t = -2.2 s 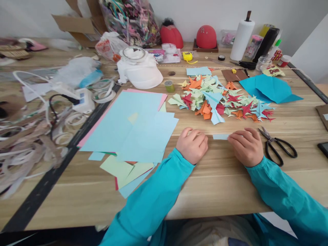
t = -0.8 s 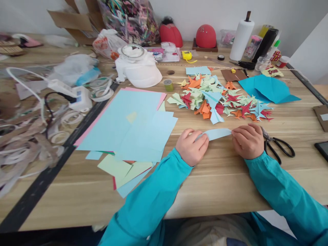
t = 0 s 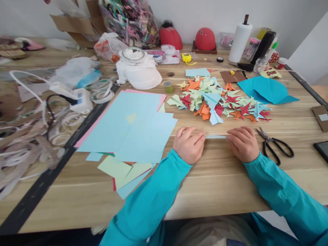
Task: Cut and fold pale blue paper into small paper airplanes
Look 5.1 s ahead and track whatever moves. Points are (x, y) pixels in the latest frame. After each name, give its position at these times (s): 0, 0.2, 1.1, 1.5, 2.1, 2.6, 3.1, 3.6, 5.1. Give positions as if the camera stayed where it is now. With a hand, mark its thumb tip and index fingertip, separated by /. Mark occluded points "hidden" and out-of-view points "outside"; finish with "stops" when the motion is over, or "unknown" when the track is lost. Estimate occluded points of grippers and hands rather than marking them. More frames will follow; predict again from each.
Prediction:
small pale blue paper sheet: (216, 137) (218, 142) (210, 136) (205, 134) (222, 151) (219, 151) (221, 155) (220, 157) (219, 159)
left hand: (204, 141)/(208, 139) (211, 144)/(215, 143) (212, 142)/(212, 130) (209, 138)/(207, 129) (227, 157)/(224, 140) (217, 148)/(217, 143) (208, 142)/(209, 132) (210, 143)/(212, 138) (209, 143)/(212, 135)
right hand: (228, 140)/(225, 139) (226, 143)/(222, 144) (223, 142)/(223, 152) (222, 143)/(221, 146) (225, 145)/(226, 145) (228, 141)/(227, 137) (223, 138)/(223, 136) (224, 139)/(219, 136) (224, 144)/(216, 140)

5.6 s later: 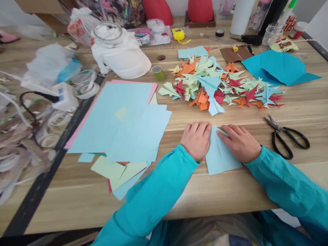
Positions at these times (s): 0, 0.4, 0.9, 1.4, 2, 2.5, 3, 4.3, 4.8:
left hand: (208, 137)/(212, 125) (208, 137)/(212, 125) (209, 138)/(214, 125) (209, 139)/(216, 128) (211, 144)/(218, 137) (214, 145)/(219, 138) (213, 144)/(219, 138) (223, 149)/(219, 128) (223, 148)/(219, 128)
right hand: (225, 138)/(217, 133) (225, 138)/(217, 133) (224, 138)/(217, 132) (224, 138)/(217, 132) (226, 138)/(217, 132) (216, 143)/(216, 128) (231, 146)/(230, 136) (221, 137)/(218, 134) (220, 136)/(218, 130)

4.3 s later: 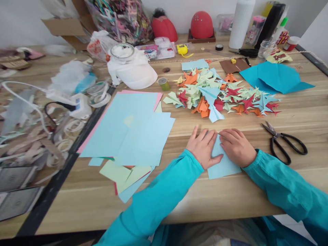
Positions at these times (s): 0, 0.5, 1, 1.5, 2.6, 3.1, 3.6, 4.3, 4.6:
left hand: (222, 154)/(218, 134) (223, 153)/(219, 134) (223, 153)/(217, 133) (221, 155)/(219, 142) (222, 155)/(218, 144) (221, 155)/(219, 144) (207, 140)/(207, 135) (208, 141)/(212, 137) (210, 145)/(216, 141)
right hand: (221, 143)/(218, 139) (220, 142)/(218, 136) (229, 145)/(229, 146) (225, 147)/(224, 142) (219, 140)/(215, 133) (234, 148)/(234, 149) (218, 142)/(215, 139) stops

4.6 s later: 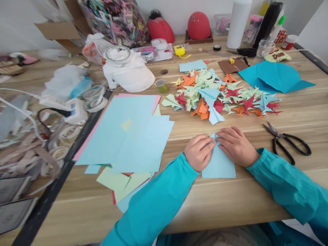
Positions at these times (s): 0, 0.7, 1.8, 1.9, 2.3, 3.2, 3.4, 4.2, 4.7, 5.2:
right hand: (220, 145)/(216, 140) (221, 142)/(216, 135) (221, 141)/(215, 130) (220, 141)/(216, 130) (221, 141)/(215, 132) stops

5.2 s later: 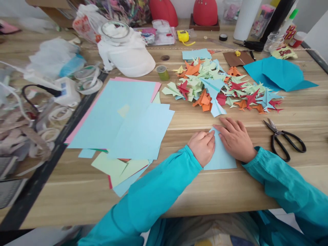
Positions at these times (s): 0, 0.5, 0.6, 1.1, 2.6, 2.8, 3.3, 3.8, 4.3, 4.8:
left hand: (215, 144)/(216, 137) (215, 143)/(216, 132) (215, 143)/(216, 132) (214, 144)/(216, 133) (215, 143)/(214, 132) (214, 143)/(214, 132) (214, 147)/(212, 135) (207, 153)/(207, 144) (210, 136)/(205, 135) (224, 138)/(218, 137)
right hand: (221, 134)/(214, 126) (220, 134)/(214, 125) (220, 134)/(215, 125) (220, 134)/(216, 126) (221, 134)/(214, 124) (221, 134)/(214, 124) (220, 133)/(214, 125) (221, 134)/(214, 125) (221, 134)/(214, 125) (226, 129)/(224, 134)

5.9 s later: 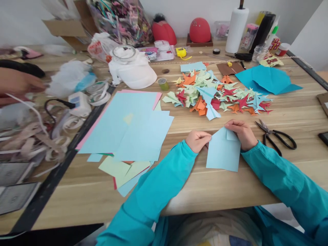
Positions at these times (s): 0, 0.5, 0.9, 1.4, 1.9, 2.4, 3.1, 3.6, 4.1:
small pale blue paper sheet: (224, 149) (220, 157) (219, 159) (218, 156) (217, 151) (220, 152) (220, 153) (217, 154) (216, 154)
left hand: (212, 138)/(214, 141) (222, 140)/(218, 144) (222, 141)/(218, 144) (219, 134)/(215, 134) (213, 130)/(209, 130) (211, 135)/(212, 136) (213, 136)/(214, 131) (212, 134)/(213, 131) (214, 135)/(213, 133)
right hand: (223, 126)/(226, 129) (217, 136)/(220, 137) (219, 130)/(221, 138) (216, 137)/(219, 139) (217, 134)/(219, 136) (219, 135)/(219, 135) (223, 136)/(226, 139) (220, 143)/(221, 145) (220, 146)/(217, 145)

